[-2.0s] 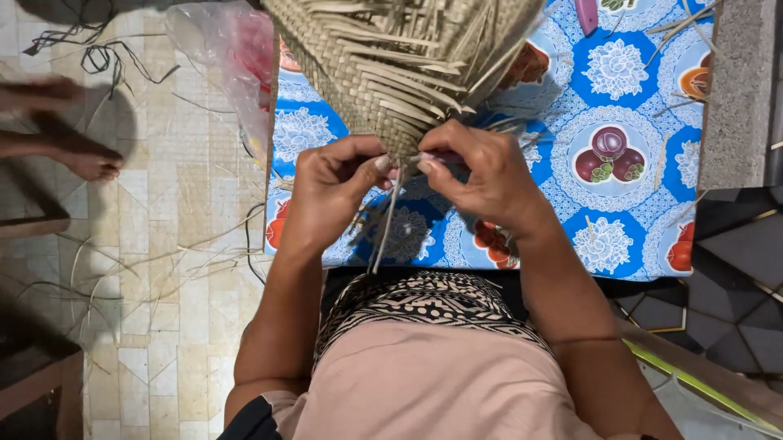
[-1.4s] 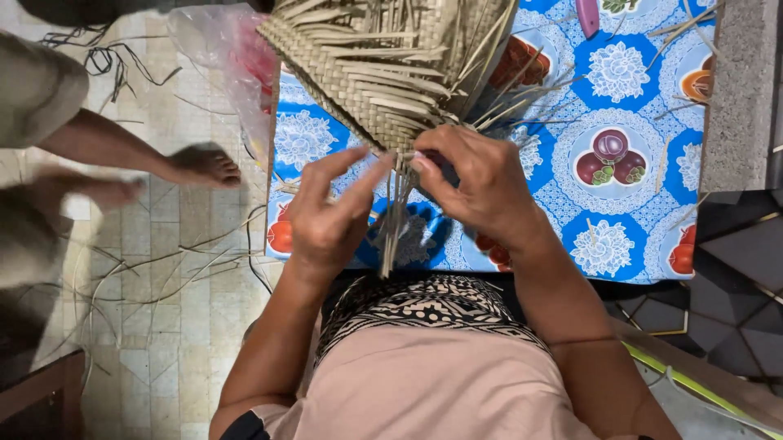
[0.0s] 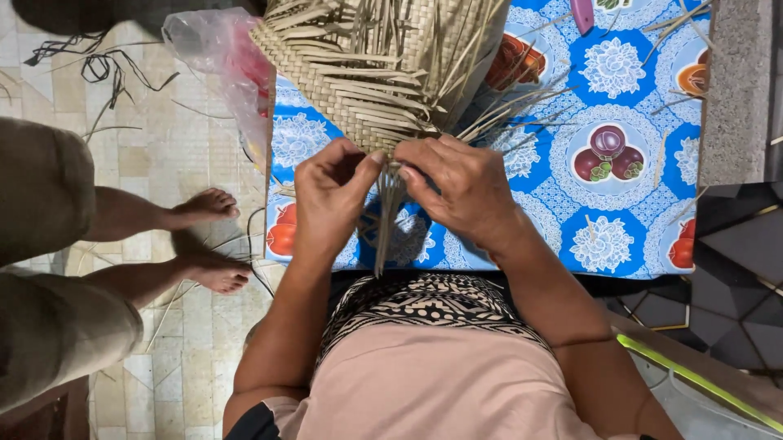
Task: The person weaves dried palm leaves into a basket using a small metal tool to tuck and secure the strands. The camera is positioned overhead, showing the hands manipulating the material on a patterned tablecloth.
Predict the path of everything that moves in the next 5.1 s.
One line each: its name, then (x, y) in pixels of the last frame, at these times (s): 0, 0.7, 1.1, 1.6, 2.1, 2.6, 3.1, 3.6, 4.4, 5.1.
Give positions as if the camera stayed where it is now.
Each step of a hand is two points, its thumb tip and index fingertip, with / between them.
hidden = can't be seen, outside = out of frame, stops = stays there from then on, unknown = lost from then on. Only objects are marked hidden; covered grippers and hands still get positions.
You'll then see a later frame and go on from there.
woven palm leaf basket: (384, 67) (379, 75) (376, 78) (375, 69) (372, 56) (370, 57) (376, 54) (372, 55) (363, 56) (360, 60)
left hand: (380, 156)/(373, 169) (382, 163)/(379, 171) (383, 168)/(379, 173) (395, 160)/(394, 158) (373, 144)/(373, 138) (378, 141)/(373, 154) (427, 150)/(390, 113) (379, 150)/(374, 141) (359, 136)/(363, 152) (347, 135)/(358, 156)
right hand: (402, 166)/(389, 151) (429, 175)/(397, 158) (430, 185)/(402, 171) (449, 167)/(416, 162) (523, 143)/(489, 130) (547, 146)/(511, 136) (533, 204)/(511, 185) (422, 150)/(425, 143) (416, 175)/(394, 141) (396, 150)/(402, 144)

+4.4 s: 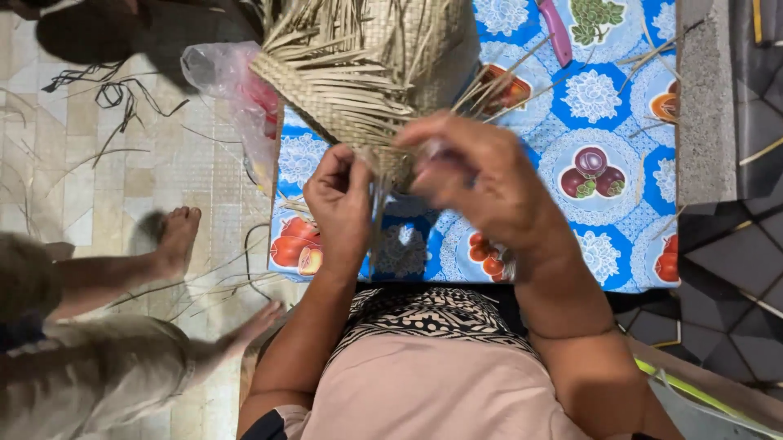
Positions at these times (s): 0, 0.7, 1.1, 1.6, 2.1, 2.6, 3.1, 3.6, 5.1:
small pink-handled metal tool: (431, 150) hidden hidden (405, 165) (420, 164) (427, 165) (426, 163) (431, 171) hidden
left hand: (364, 151)/(367, 165) (354, 149)/(363, 168) (368, 160)/(370, 171) (375, 166)/(370, 164) (356, 183)/(376, 178) (364, 183)/(382, 181) (386, 204)/(393, 199) (378, 183)/(380, 178) (358, 160)/(362, 183)
right hand: (416, 177)/(397, 149) (398, 161)/(403, 157) (403, 167)/(409, 164) (396, 164)/(402, 156) (411, 161)/(415, 158) (417, 164)/(416, 157) (416, 162)/(418, 159) (410, 172)/(408, 166) (413, 179)/(388, 164)

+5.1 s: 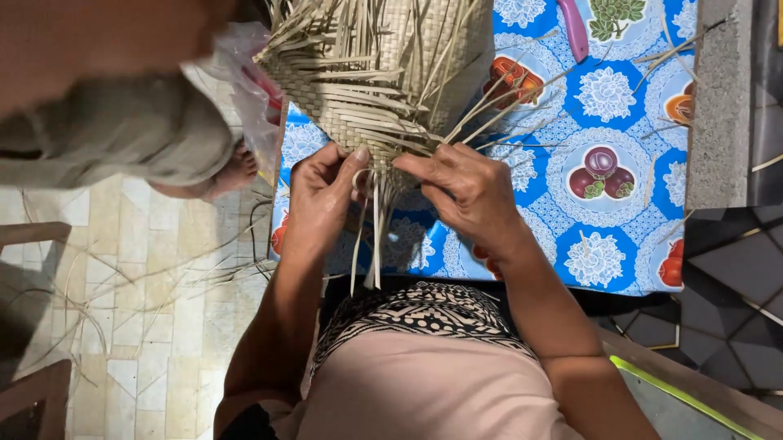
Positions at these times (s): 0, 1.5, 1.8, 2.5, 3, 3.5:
woven palm leaf basket: (382, 76) (375, 84) (373, 87) (383, 90) stops
small pink-handled metal tool: hidden hidden hidden (442, 194) (425, 184) (420, 184)
left hand: (366, 151)/(369, 175) (349, 149)/(336, 145) (341, 151)/(309, 136) (393, 191)/(346, 151) (370, 163)/(382, 189) (377, 172)/(366, 208)
right hand: (422, 174)/(397, 157) (465, 171)/(443, 151) (479, 192)/(459, 175) (431, 190)/(432, 188) (424, 186)/(422, 175) (415, 184)/(416, 175)

